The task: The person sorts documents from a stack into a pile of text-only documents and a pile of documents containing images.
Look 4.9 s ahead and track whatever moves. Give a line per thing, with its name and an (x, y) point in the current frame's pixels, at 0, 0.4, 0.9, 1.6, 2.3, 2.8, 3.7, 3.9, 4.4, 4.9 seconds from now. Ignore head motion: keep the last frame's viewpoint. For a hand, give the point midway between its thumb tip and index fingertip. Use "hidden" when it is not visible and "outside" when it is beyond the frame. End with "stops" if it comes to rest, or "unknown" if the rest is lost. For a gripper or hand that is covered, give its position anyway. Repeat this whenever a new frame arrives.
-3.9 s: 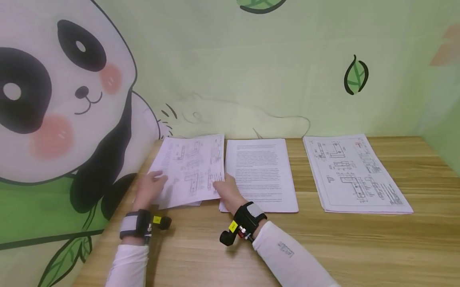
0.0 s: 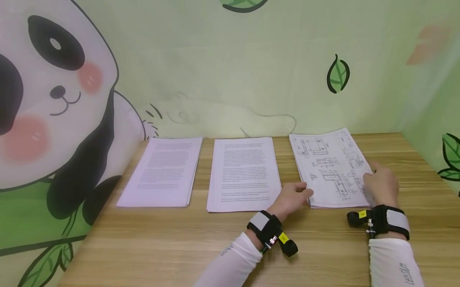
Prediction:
text-only sheet: (165, 170) (165, 170) (165, 170) (165, 170) (165, 170) (165, 170) (165, 170) (165, 170) (175, 170) (182, 163)
left hand: (301, 184) (300, 183) (265, 162) (207, 156) (172, 163) (160, 171) (144, 179) (144, 179) (151, 177) (155, 171)

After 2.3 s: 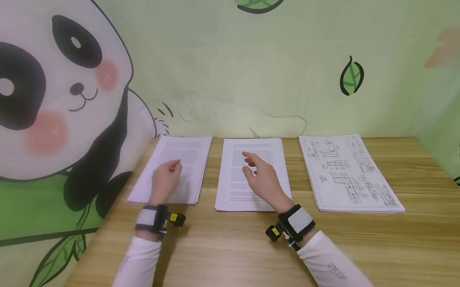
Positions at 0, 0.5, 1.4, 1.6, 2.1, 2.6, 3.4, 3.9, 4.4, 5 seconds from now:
text-only sheet: (175, 167) (175, 167) (175, 167) (175, 167) (185, 168) (192, 161) (224, 153) (254, 160) (256, 169) (255, 172)
left hand: (182, 160) (170, 168) (154, 175) (154, 176) (161, 174) (165, 168) (199, 159) (225, 163) (225, 171) (222, 173)
right hand: (240, 159) (214, 171) (192, 185) (197, 179) (201, 180) (213, 174) (244, 162) (274, 162) (277, 169) (277, 170)

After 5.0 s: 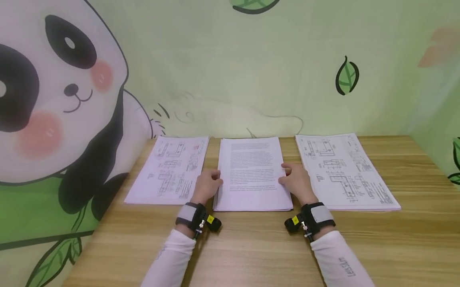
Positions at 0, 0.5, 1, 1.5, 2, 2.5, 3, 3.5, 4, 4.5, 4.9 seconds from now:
left hand: (220, 173) (217, 171) (217, 168) (197, 166) (174, 169) (161, 175) (155, 175) stops
right hand: (275, 169) (270, 169) (269, 166) (264, 159) (240, 162) (214, 169) (199, 177) (198, 179) (197, 177) (198, 176) (204, 177)

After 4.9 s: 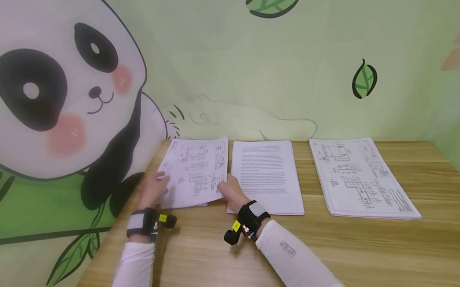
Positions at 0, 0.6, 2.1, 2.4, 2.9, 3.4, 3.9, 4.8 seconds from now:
technical drawing sheet with red stamp: (195, 171) (203, 155) (285, 143) (307, 139) (337, 154) (354, 168) (359, 175) (359, 175)
left hand: (168, 172) (176, 166) (254, 157) (273, 160) (301, 175) (318, 190) (322, 194) (301, 180)
right hand: (216, 178) (228, 167) (309, 155) (330, 152) (362, 162) (380, 175) (388, 179) (360, 165)

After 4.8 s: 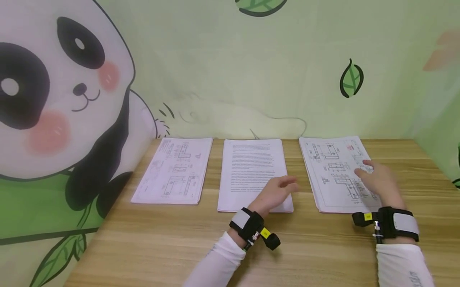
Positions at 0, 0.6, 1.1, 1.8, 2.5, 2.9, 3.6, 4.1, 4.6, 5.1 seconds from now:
technical drawing sheet: (176, 169) (176, 169) (176, 169) (176, 169) (176, 169) (176, 169) (180, 169) (185, 169) (187, 170) (200, 150)
left hand: (290, 178) (252, 163) (214, 156) (173, 164) (154, 170) (154, 171) (157, 172) (158, 171) (162, 172) (169, 161)
right hand: (347, 163) (310, 156) (284, 156) (247, 161) (210, 176) (204, 179) (206, 175) (208, 174) (214, 175) (228, 164)

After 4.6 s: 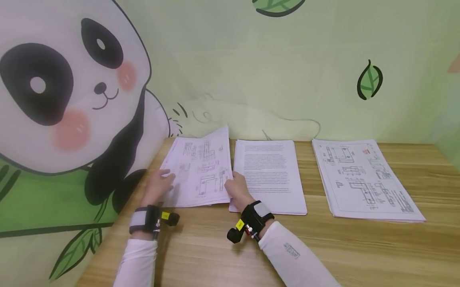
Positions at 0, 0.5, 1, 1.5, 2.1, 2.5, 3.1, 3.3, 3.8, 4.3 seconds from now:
technical drawing sheet: (199, 168) (213, 149) (234, 146) (264, 145) (315, 142) (344, 152) (353, 169) (352, 173) stops
left hand: (174, 170) (181, 160) (212, 155) (237, 152) (282, 164) (304, 174) (316, 187) (317, 188) (319, 188) (306, 180)
right hand: (225, 175) (239, 164) (263, 159) (285, 155) (335, 153) unknown

